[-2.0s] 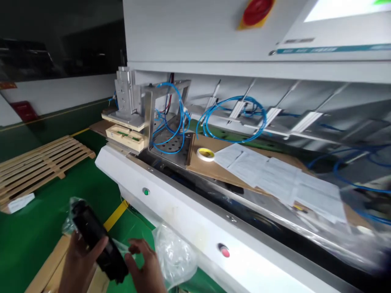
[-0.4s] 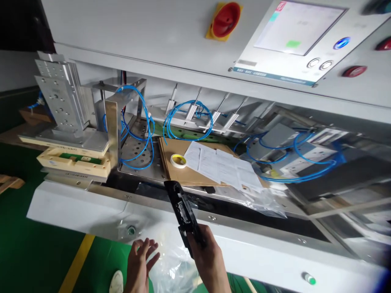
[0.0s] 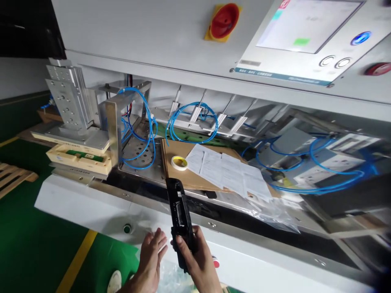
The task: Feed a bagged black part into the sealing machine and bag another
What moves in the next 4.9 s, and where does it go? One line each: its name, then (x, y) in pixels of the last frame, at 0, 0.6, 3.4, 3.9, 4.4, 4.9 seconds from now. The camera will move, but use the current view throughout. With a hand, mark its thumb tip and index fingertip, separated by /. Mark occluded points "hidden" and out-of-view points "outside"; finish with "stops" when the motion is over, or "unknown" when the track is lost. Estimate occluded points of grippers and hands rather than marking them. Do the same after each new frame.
long black plastic part: (181, 222) (145, 220) (84, 147) (87, 148) (90, 150) (83, 153)
left hand: (159, 228)/(156, 229) (121, 239)/(127, 216) (66, 149)/(67, 145) (68, 149)/(69, 143) (70, 148)/(71, 145) (81, 213)/(82, 205)
right hand: (179, 233)/(181, 235) (152, 231)/(151, 222) (85, 141)/(91, 144) (96, 150)/(97, 147) (99, 156)/(108, 149) (87, 225)/(83, 218)

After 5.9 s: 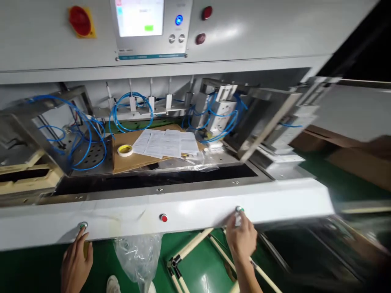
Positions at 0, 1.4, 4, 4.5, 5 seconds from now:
left hand: (90, 242)/(88, 232) (92, 210)/(86, 208) outside outside outside
right hand: (231, 214)/(238, 209) (141, 207)/(143, 191) unknown

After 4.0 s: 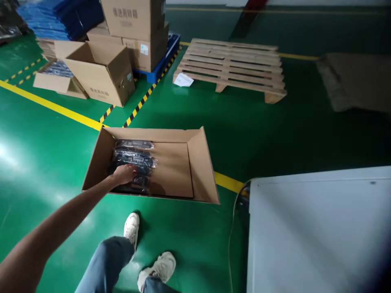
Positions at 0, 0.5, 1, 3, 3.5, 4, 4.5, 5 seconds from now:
long black plastic part: (129, 186) (131, 184) (120, 267) hidden outside outside outside outside
small clear plastic bag: (131, 186) (132, 184) (122, 263) hidden outside outside outside outside
left hand: (132, 176)/(133, 173) (129, 184)/(131, 176) (131, 268)/(127, 238) unknown

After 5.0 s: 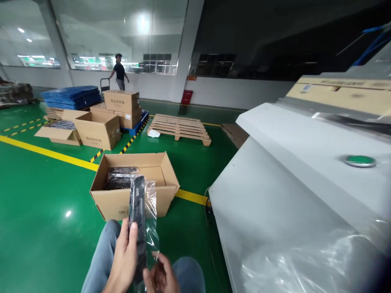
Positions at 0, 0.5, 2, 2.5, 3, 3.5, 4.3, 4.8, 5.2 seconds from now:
long black plastic part: (137, 228) (129, 243) hidden (147, 289) (168, 287) (171, 285) outside outside outside
small clear plastic bag: (145, 226) (140, 250) (152, 277) outside outside (176, 281) outside outside outside
left hand: (132, 220)/(137, 218) (126, 214)/(140, 235) unknown
right hand: (150, 261)/(153, 249) (164, 283)/(153, 275) (185, 245)/(173, 239) unknown

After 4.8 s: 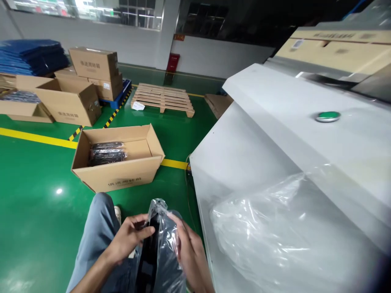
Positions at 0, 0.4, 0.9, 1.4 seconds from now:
long black plastic part: (148, 255) (136, 248) (131, 238) (114, 214)
small clear plastic bag: (162, 251) (153, 247) (152, 239) (139, 222)
left hand: (158, 225)/(159, 220) (145, 216)/(146, 215) (133, 204)/(132, 203) (114, 185)/(110, 189)

